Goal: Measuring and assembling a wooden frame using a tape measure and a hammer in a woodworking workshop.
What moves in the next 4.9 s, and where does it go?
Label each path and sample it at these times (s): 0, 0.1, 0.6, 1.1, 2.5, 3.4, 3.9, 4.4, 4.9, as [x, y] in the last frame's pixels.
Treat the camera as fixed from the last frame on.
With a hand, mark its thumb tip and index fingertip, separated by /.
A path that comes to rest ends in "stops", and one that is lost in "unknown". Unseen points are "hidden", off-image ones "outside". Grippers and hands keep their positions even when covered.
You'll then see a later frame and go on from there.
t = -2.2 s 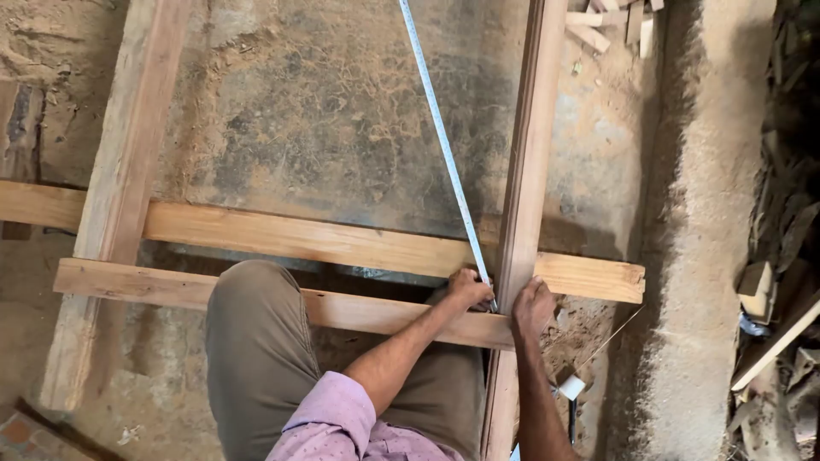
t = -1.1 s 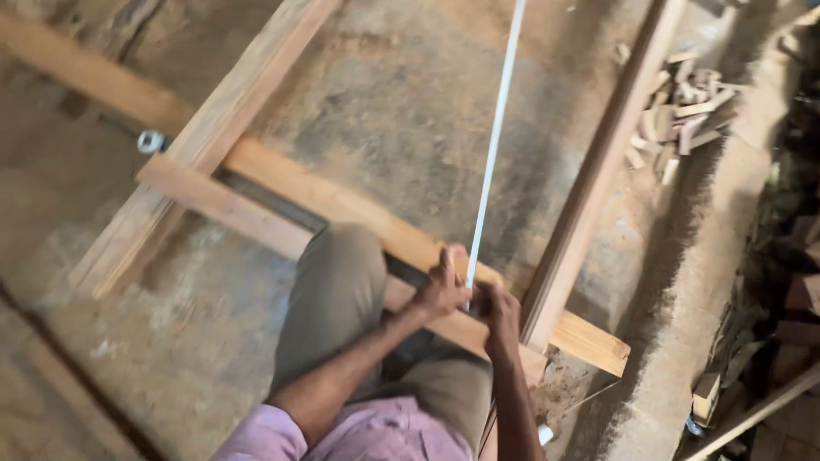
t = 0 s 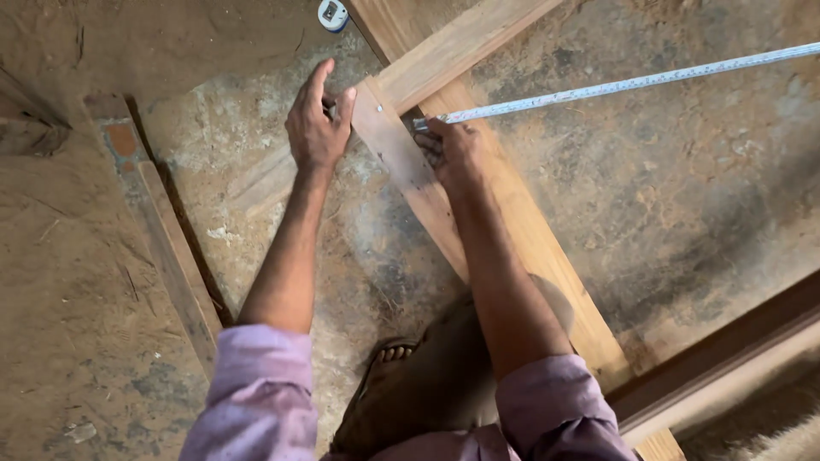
extended tape measure blade: [615, 86] [611, 81] [618, 75] [632, 65] [559, 91] [574, 98] [580, 87] [580, 88] [591, 90]
wooden frame: [448, 237] [444, 233] [445, 237] [444, 233] [427, 243] [452, 268] [450, 262] stops
left hand: [351, 87]/[328, 59] [351, 84]/[333, 58] [362, 84]/[342, 59] [360, 84]/[341, 61] [336, 114]/[325, 94] [325, 108]/[315, 88] [326, 104]/[311, 81] [315, 104]/[301, 76] [322, 97]/[311, 73]
right hand: [431, 116]/[433, 119] [424, 112]/[428, 114] [420, 107]/[421, 110] [416, 107]/[418, 109] [403, 117]/[405, 123] [428, 180]/[437, 184] [421, 176]/[434, 181] [417, 170]/[427, 177] [426, 167]/[433, 177]

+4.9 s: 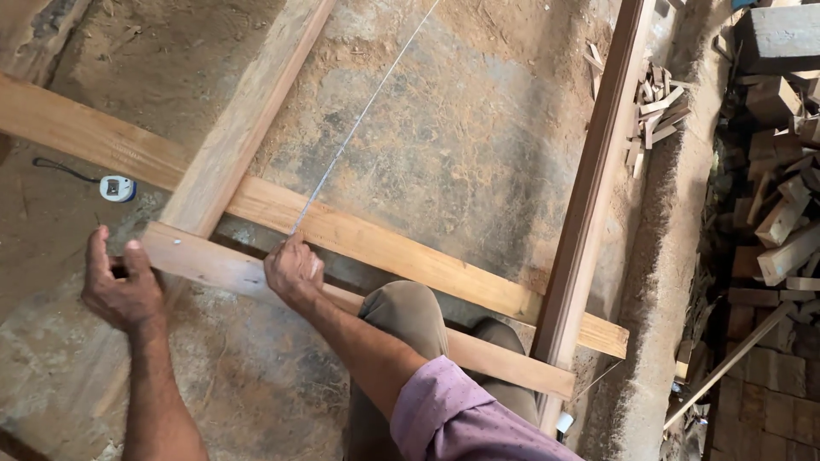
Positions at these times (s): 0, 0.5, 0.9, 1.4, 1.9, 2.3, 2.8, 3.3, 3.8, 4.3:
extended tape measure blade: [360, 118] [365, 119] [365, 122] [365, 124] [361, 127] [362, 125] [362, 127] [487, 158] [553, 181] [521, 176]
wooden frame: [348, 305] [348, 304] [346, 304] [346, 304] [346, 302] [345, 301] [346, 305] [347, 310] [349, 292] [370, 294]
left hand: [135, 252]/[109, 238] [130, 256]/[105, 237] [130, 247]/[103, 232] [126, 248]/[100, 233] [124, 247]/[97, 232] [122, 251]/[96, 233] [122, 249]/[95, 233] [136, 264]/[62, 258] [315, 262]/[259, 293] [313, 259]/[265, 273]
right hand: [278, 247]/[291, 250] [276, 241]/[289, 248] [274, 243]/[290, 247] [273, 240]/[288, 247] [272, 238]/[287, 244] [271, 237]/[286, 243] [274, 234]/[286, 240] [469, 282]/[463, 275] [504, 325]/[506, 314] [504, 320]/[504, 311]

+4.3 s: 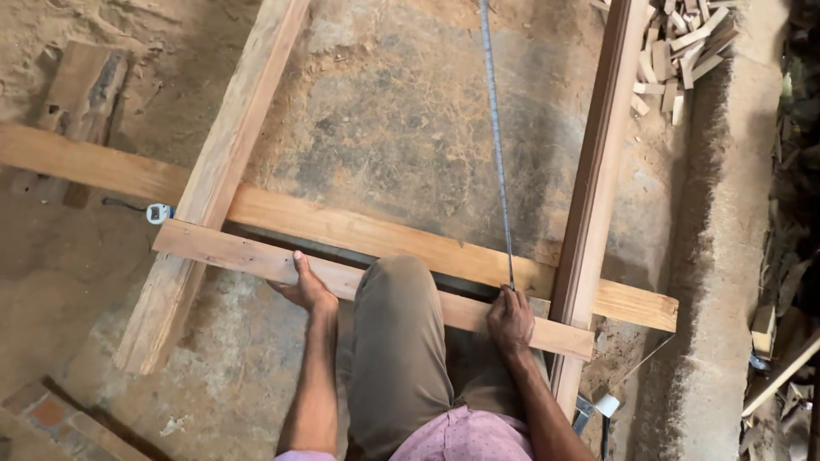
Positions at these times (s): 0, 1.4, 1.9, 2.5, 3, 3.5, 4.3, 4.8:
extended tape measure blade: [497, 143] [530, 245] [530, 257] [516, 268] [517, 265] [516, 261] [508, 200] [509, 191]
wooden frame: [352, 283] [426, 317] [404, 310] [417, 309] [413, 309] [409, 309] [338, 293] [320, 297]
left hand: [299, 256]/[263, 273] [542, 296]/[527, 275] [549, 299]/[537, 284] [538, 312]/[527, 294] [540, 312]/[529, 296] [539, 314]/[528, 300] [538, 321]/[533, 318] [539, 320]/[535, 317]
right hand: [502, 297]/[502, 288] [545, 310]/[539, 312] [597, 315]/[575, 316] [597, 317]/[574, 319] [596, 317]/[573, 317] [594, 316]/[574, 318] [597, 319]/[579, 335] [590, 322]/[569, 336]

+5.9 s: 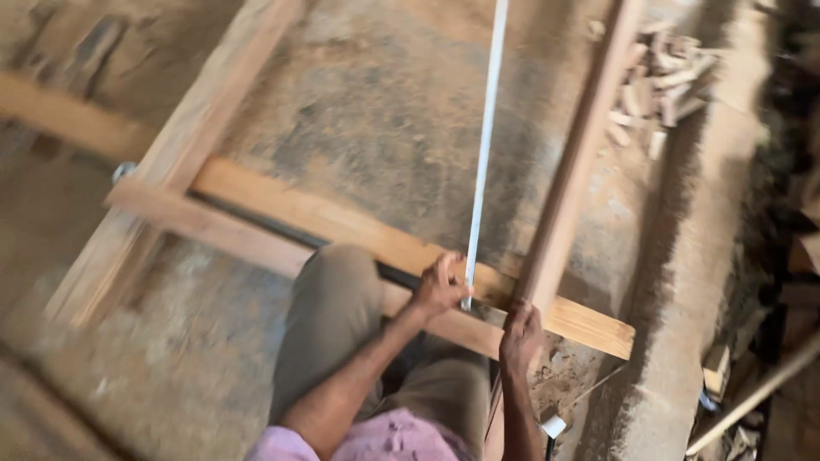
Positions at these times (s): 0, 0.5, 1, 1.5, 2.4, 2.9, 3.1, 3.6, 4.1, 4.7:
extended tape measure blade: [484, 151] [351, 85] [262, 67] [256, 75] [275, 82] [285, 87] [286, 88] [281, 93] stops
wooden frame: [292, 260] [247, 246] [273, 246] [236, 238] [242, 246] [265, 254] stops
left hand: [469, 285]/[456, 255] [300, 195]/[267, 161] [93, 180]/[44, 167] [90, 178]/[58, 172] [107, 192]/[76, 188] [124, 210]/[95, 199] [123, 208]/[91, 197] [122, 207]/[91, 198] [123, 204]/[93, 198] [127, 211]/[96, 200]
right hand: [527, 306]/[517, 304] [311, 190]/[301, 190] [182, 161]/[186, 164] [174, 156]/[176, 160] [183, 168]/[178, 171] [180, 175]/[183, 176] stops

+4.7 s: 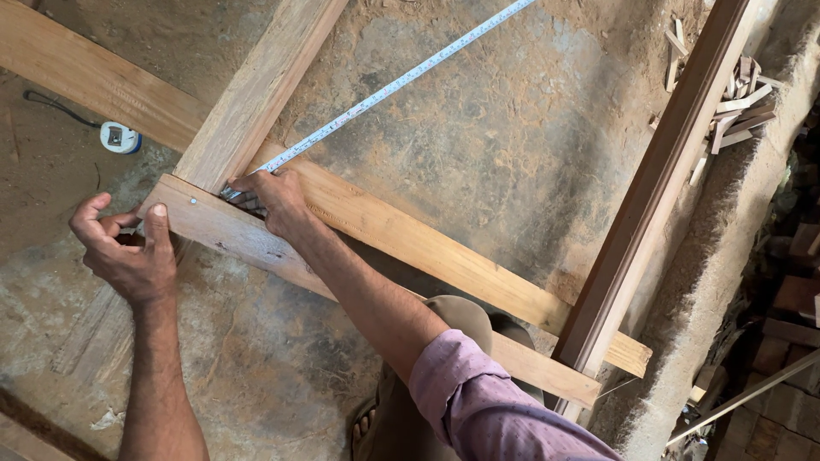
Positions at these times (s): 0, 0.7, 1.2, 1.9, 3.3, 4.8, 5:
extended tape measure blade: [381, 96] [382, 96] [382, 98] [390, 97] [524, 215] [546, 218] [533, 218]
wooden frame: [323, 282] [325, 283] [325, 283] [326, 286] [383, 269] [418, 250] [409, 264]
left hand: [157, 223]/[111, 205] [159, 220]/[114, 204] [158, 222]/[113, 205] [158, 223]/[116, 210] [338, 221]/[305, 228] [332, 182]/[305, 195] [332, 197]/[291, 207]
right hand: [233, 183]/[234, 183] [233, 182]/[237, 182] [233, 183]/[236, 184] [235, 183]/[239, 186] [528, 309]/[532, 302] stops

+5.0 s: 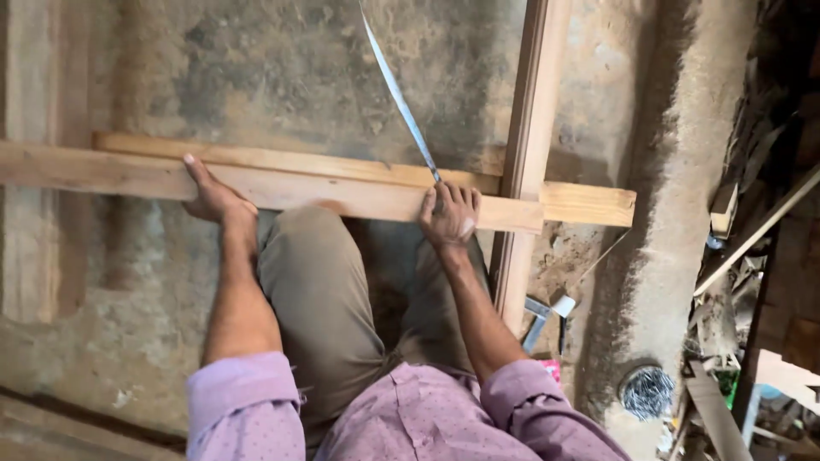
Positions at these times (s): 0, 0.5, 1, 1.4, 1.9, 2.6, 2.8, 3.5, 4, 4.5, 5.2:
extended tape measure blade: [397, 96] [391, 34] [387, 25] [371, 18] [377, 8] [372, 5] [370, 6] [372, 2] outside outside [388, 93]
wooden frame: [295, 191] [278, 176] [258, 185] [265, 184] [264, 184] [266, 182] [263, 181] [266, 178] [268, 180] [268, 178] [224, 193]
left hand: [191, 156]/[188, 181] [80, 143]/[89, 196] [63, 139]/[67, 184] [78, 130]/[75, 175] [72, 133]/[70, 168] [77, 130]/[84, 166] [76, 130]/[83, 161] [75, 128]/[90, 158] [81, 128]/[103, 158] [80, 124]/[106, 155] [65, 159]/[82, 164]
right hand: [432, 190]/[438, 185] [436, 177]/[446, 168] [434, 183]/[438, 181] [432, 180]/[438, 179] [432, 183]/[438, 185] [430, 184]/[434, 183] [429, 183]/[434, 182] [428, 182]/[433, 180] [430, 182]/[435, 181] [432, 181]/[435, 179] [422, 182]/[425, 180]

